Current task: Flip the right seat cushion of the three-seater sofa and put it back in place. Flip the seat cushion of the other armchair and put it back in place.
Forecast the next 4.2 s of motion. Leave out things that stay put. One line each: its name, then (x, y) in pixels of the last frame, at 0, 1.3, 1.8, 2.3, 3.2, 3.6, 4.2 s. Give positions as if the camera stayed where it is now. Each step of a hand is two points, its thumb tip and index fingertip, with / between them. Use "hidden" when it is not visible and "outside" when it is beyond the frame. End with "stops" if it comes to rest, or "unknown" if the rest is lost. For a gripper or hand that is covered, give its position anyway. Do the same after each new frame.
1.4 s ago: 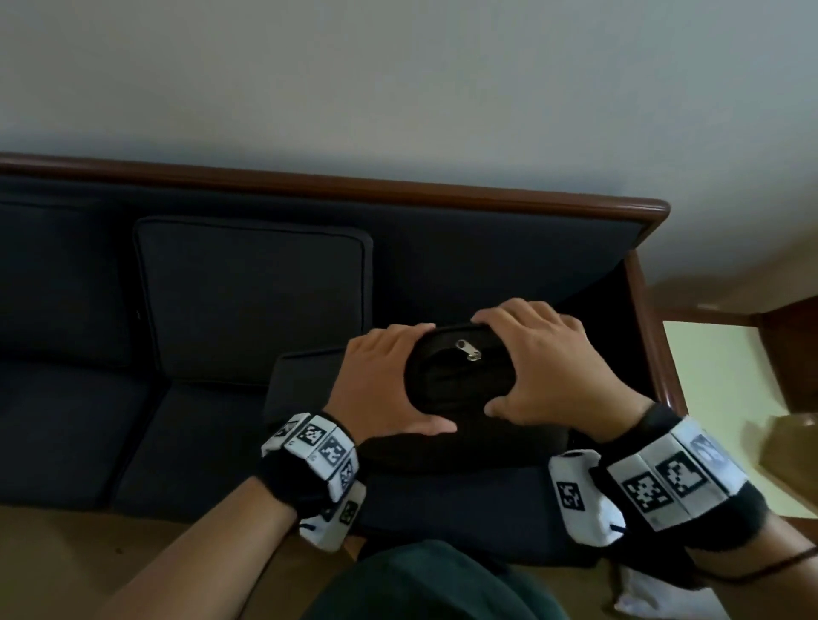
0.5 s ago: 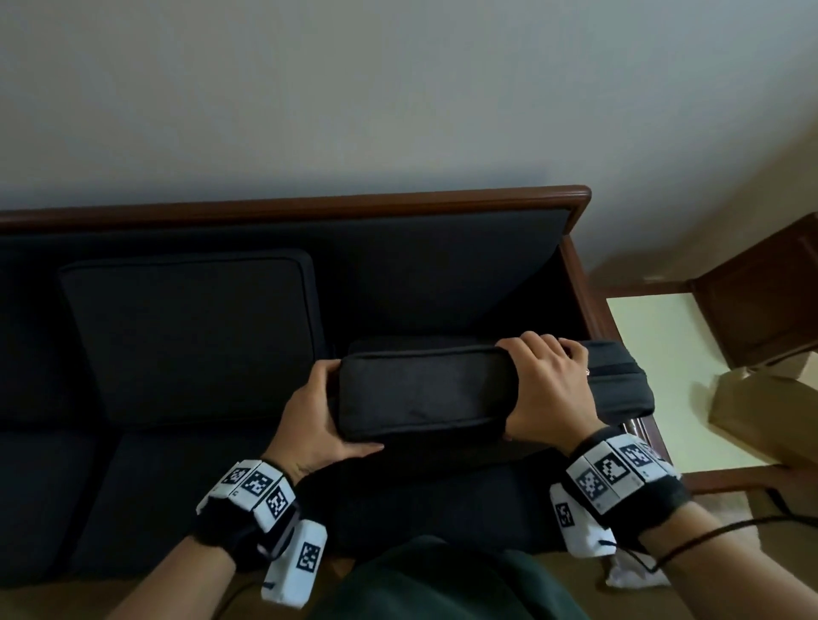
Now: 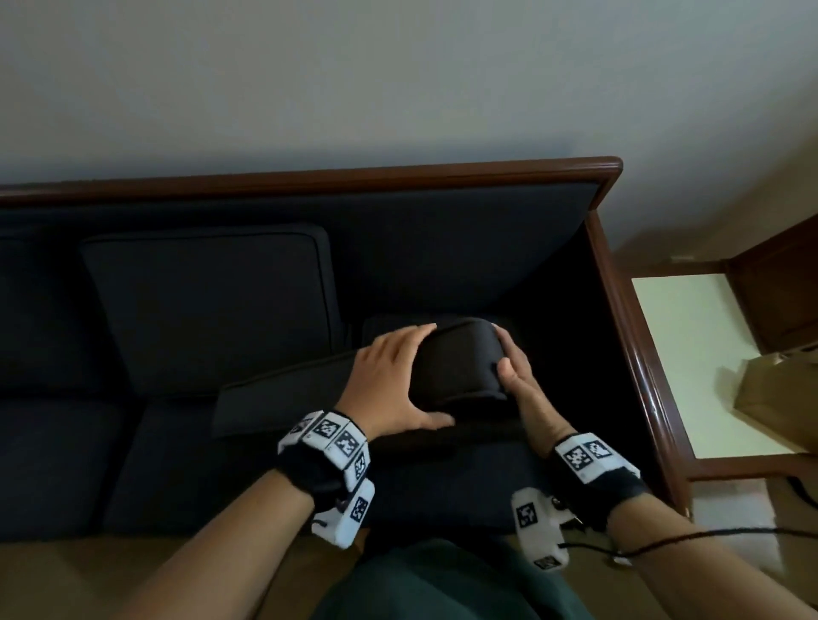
dark grey sofa cushion: (383, 396) (458, 306) (448, 319) (448, 319) hidden hidden hidden
left hand: (451, 420)/(431, 325) (378, 256)/(355, 254) (409, 329)/(407, 333) unknown
right hand: (499, 365)/(488, 336) (561, 256)/(567, 256) (554, 316)/(552, 318) unknown

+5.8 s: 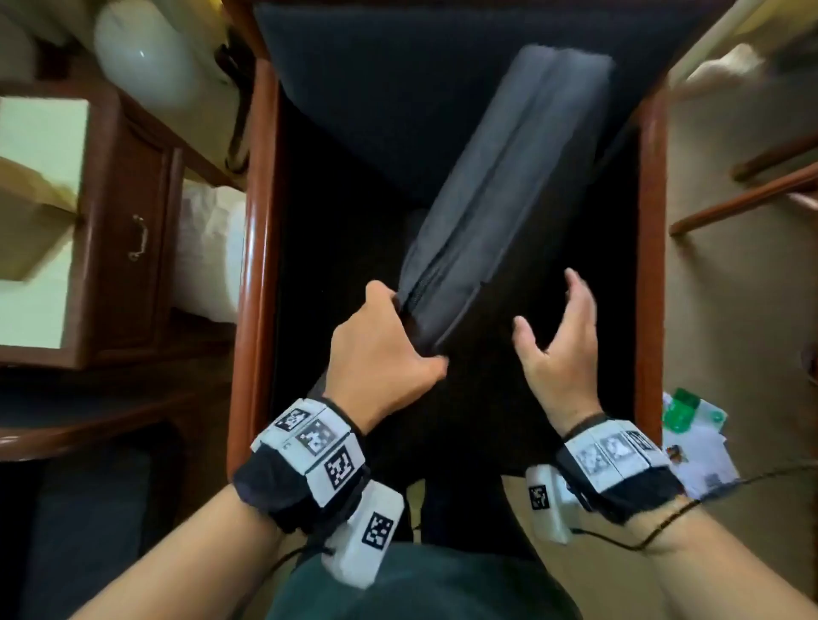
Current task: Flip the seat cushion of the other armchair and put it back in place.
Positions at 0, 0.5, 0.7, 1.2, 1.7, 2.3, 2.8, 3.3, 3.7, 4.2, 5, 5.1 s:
dark grey armchair cushion: (492, 243) (478, 358) (474, 360) (481, 350) (315, 266) (449, 328) (524, 302) (540, 315) (587, 321) (545, 290) (457, 339) (449, 343)
left hand: (450, 352)/(400, 302) (393, 419)/(369, 325) (321, 435)/(277, 335) (318, 408)/(292, 315) (437, 302)/(479, 154) (394, 214)/(385, 217) (459, 298)/(456, 173) (344, 362)/(304, 175) (446, 382)/(393, 173) (423, 354)/(375, 207) (394, 372)/(359, 288) (325, 323)/(293, 278)
right hand: (518, 319)/(567, 272) (454, 412)/(443, 299) (449, 394)/(442, 312) (489, 358)/(487, 292) (483, 349)/(514, 221) (630, 417)/(722, 248) (559, 349)/(580, 201) (637, 379)/(682, 231) (511, 384)/(535, 174) (495, 353)/(591, 182) (688, 314)/(711, 289) (721, 279)/(697, 292)

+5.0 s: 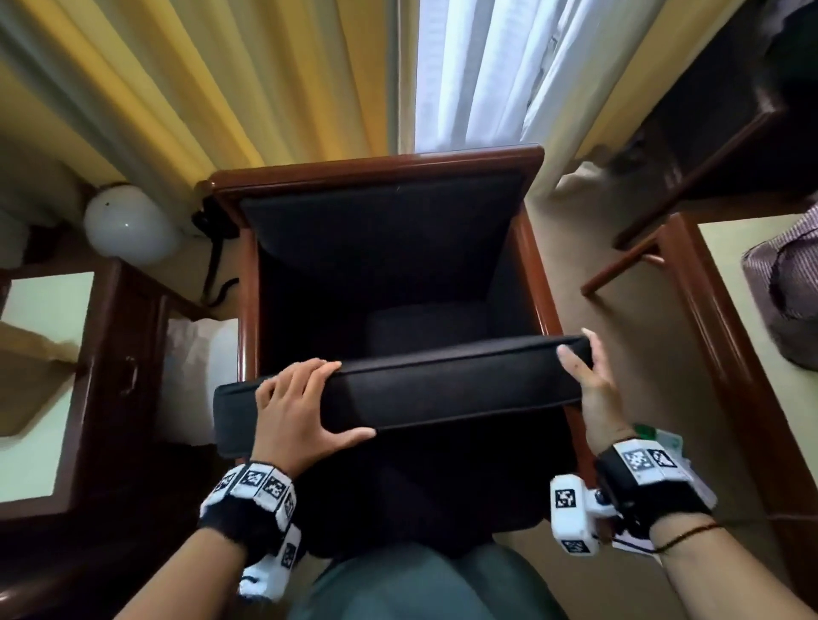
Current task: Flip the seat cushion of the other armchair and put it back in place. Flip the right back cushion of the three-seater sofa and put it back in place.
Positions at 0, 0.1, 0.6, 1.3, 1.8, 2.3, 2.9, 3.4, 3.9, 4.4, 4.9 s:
dark grey armchair cushion: (415, 399) (410, 403) (410, 404) (405, 348) (397, 271) (388, 246) (384, 235) (403, 253) (403, 253) (403, 253) hidden
left hand: (372, 431)/(337, 375) (316, 405)/(287, 377) (233, 372)/(248, 392) (233, 331)/(248, 320) (230, 242)/(243, 230) (231, 222)/(237, 242) (215, 199)/(222, 234) unknown
right hand: (557, 350)/(572, 331) (565, 324)/(565, 335) (550, 340)/(543, 360) (568, 300)/(570, 301) (558, 235)/(566, 244) (523, 178)/(538, 209) (528, 170)/(530, 198) unknown

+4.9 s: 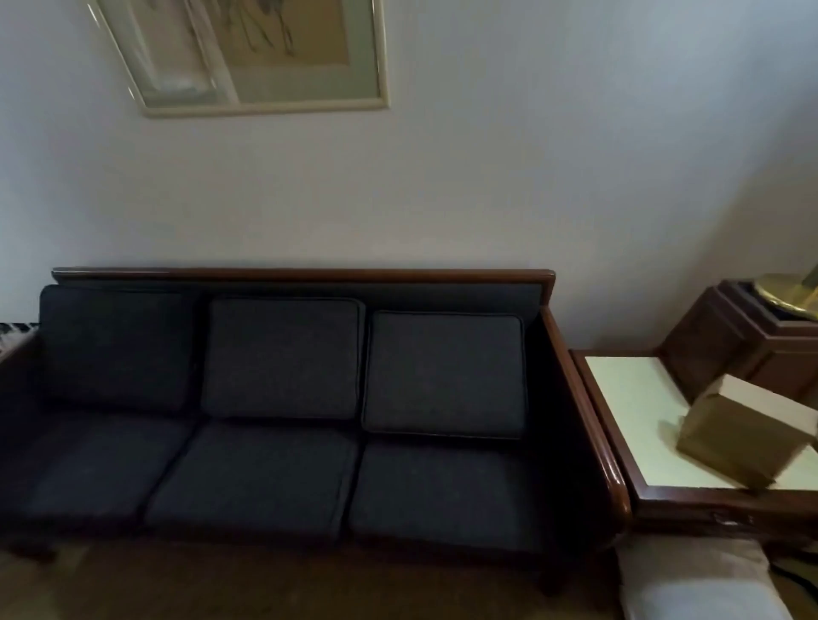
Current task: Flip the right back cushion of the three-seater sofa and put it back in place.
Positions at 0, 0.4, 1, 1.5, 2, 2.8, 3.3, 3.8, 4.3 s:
dark grey sofa cushion: (445, 373) (445, 373) (445, 373) (445, 384) (453, 366) (463, 340) (457, 339) (450, 343) (450, 343)

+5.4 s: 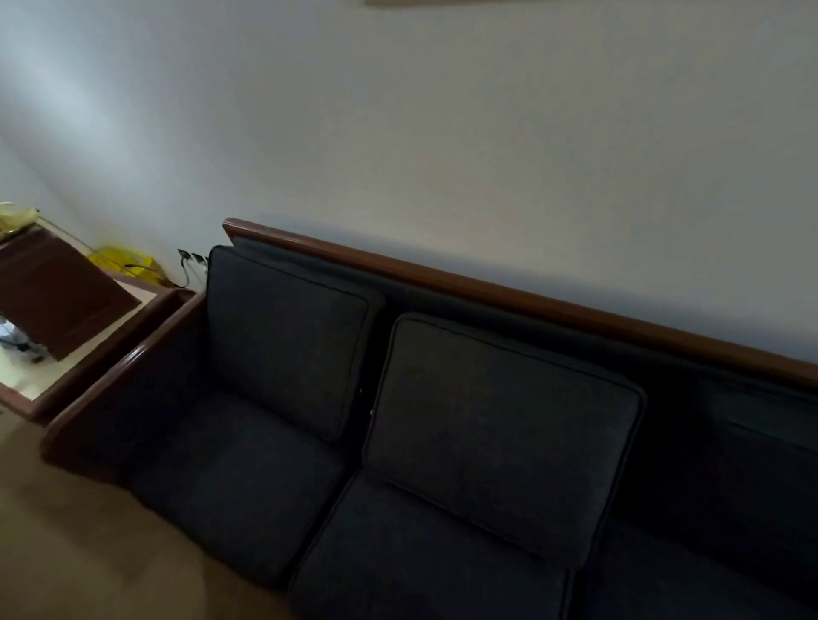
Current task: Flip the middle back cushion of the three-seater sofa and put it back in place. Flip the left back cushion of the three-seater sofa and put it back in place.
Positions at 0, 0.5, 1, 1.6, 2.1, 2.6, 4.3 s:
dark grey sofa cushion: (498, 437) (492, 425) (491, 422) (507, 380) (511, 383) (527, 393) (527, 393)

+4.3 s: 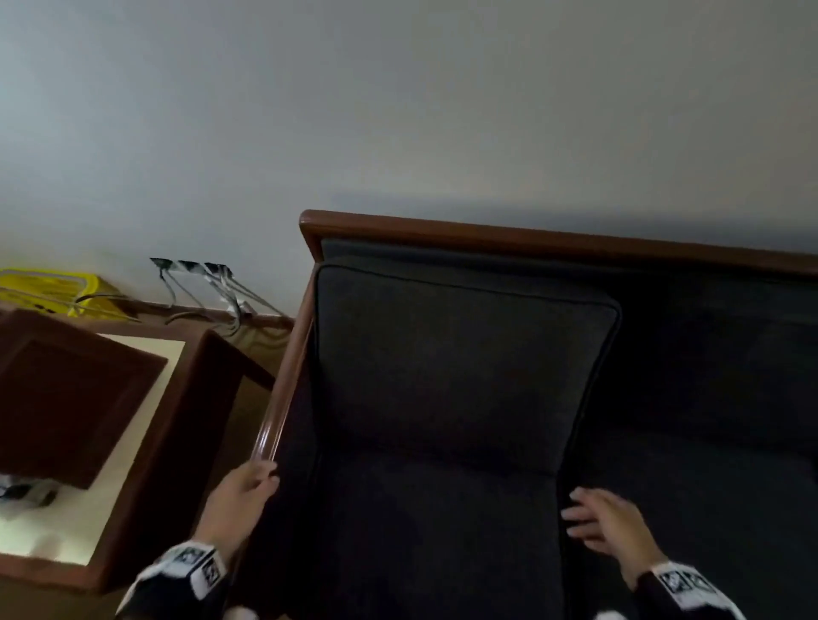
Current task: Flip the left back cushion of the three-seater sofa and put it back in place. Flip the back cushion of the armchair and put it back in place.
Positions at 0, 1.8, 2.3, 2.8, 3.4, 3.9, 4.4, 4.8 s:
dark grey sofa cushion: (458, 368) (461, 314) (466, 314) (476, 333) hidden hidden hidden hidden

